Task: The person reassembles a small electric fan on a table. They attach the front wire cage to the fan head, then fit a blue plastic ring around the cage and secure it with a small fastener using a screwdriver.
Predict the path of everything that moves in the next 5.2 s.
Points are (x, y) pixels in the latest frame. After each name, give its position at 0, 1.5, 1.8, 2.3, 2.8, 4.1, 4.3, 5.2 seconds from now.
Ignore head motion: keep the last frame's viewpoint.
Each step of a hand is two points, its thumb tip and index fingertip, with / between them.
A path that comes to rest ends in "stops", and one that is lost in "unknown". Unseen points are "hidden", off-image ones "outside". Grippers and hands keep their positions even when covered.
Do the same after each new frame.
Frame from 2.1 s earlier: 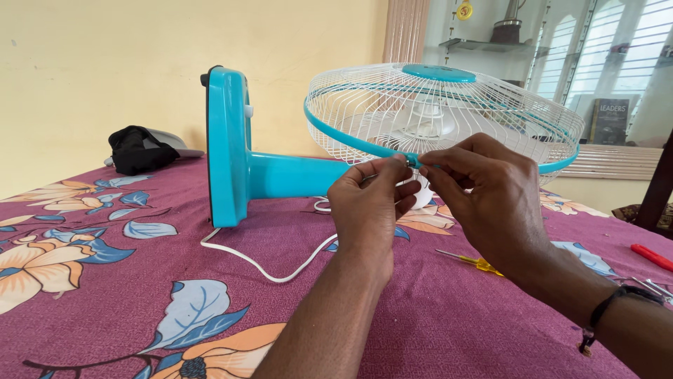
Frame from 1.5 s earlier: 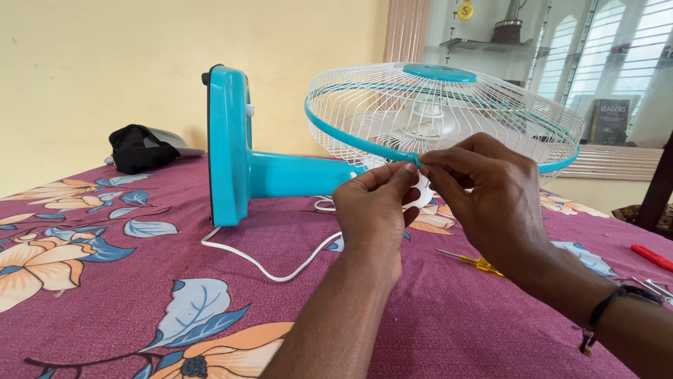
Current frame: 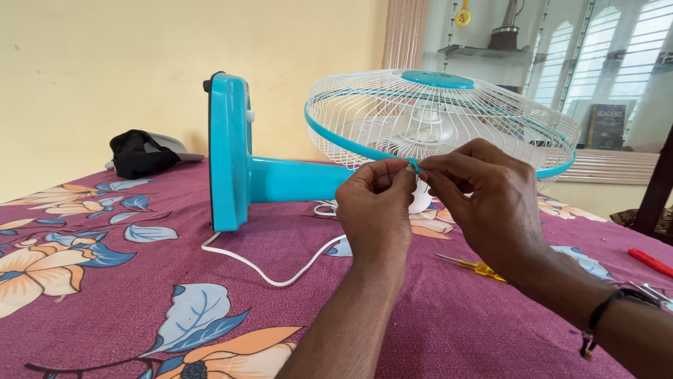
left hand: (410, 169)/(409, 166) (408, 171)/(393, 160) (406, 163)/(385, 161) (405, 169)/(386, 168) (397, 167)/(388, 165) (405, 163)/(409, 171) (402, 155)/(407, 176) (411, 167)/(413, 174)

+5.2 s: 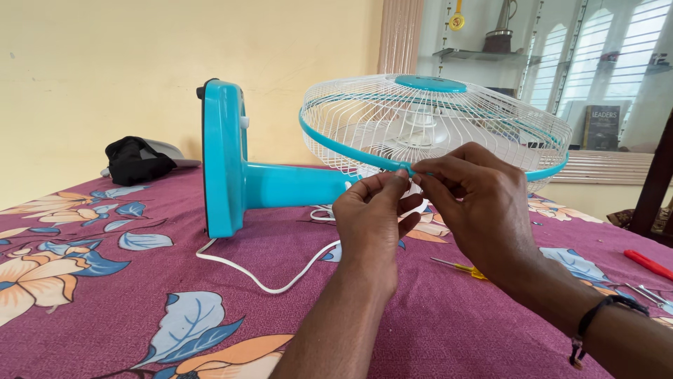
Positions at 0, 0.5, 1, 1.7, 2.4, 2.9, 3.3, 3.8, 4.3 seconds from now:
right hand: (420, 180)/(416, 167) (418, 180)/(414, 167) (418, 180)/(415, 167) (420, 181)/(417, 169) (421, 179)/(418, 168) (420, 179)/(417, 167) (440, 176)/(419, 170) (447, 176)/(427, 165) (445, 173)/(427, 171)

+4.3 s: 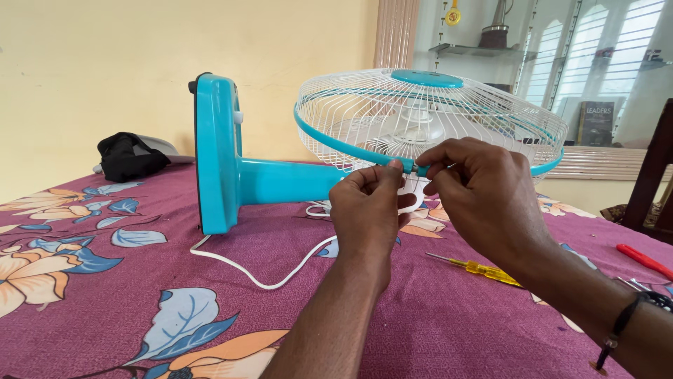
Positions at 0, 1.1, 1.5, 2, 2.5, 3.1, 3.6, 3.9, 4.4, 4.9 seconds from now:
yellow-handled screwdriver: (480, 270) (480, 270) (480, 270) (480, 270) (480, 270) (480, 270) (513, 274) (555, 201) (486, 172) (470, 170)
blue plastic ring: (353, 151) (355, 153) (357, 153) (356, 152) (361, 153) (357, 155) (363, 157) (354, 151) (338, 150) (338, 149)
small metal fastener: (413, 171) (414, 172) (416, 171) (416, 172) (420, 173) (410, 171) (408, 172) (391, 162) (374, 163) (374, 162)
left hand: (400, 163)/(401, 178) (395, 155)/(398, 180) (398, 177)/(400, 178) (399, 162)/(398, 174) (401, 165)/(409, 175) (391, 167)/(406, 174) (389, 166)/(402, 177) (374, 158)/(386, 166) (356, 155)/(368, 165) (357, 157)/(368, 167)
right hand: (441, 168)/(423, 166) (457, 177)/(424, 168) (458, 176)/(426, 167) (451, 176)/(429, 164) (458, 185)/(462, 148) (492, 232)/(493, 232) (503, 284)/(501, 271) (518, 225)/(512, 202) (473, 194)/(457, 169) (465, 191)/(451, 169)

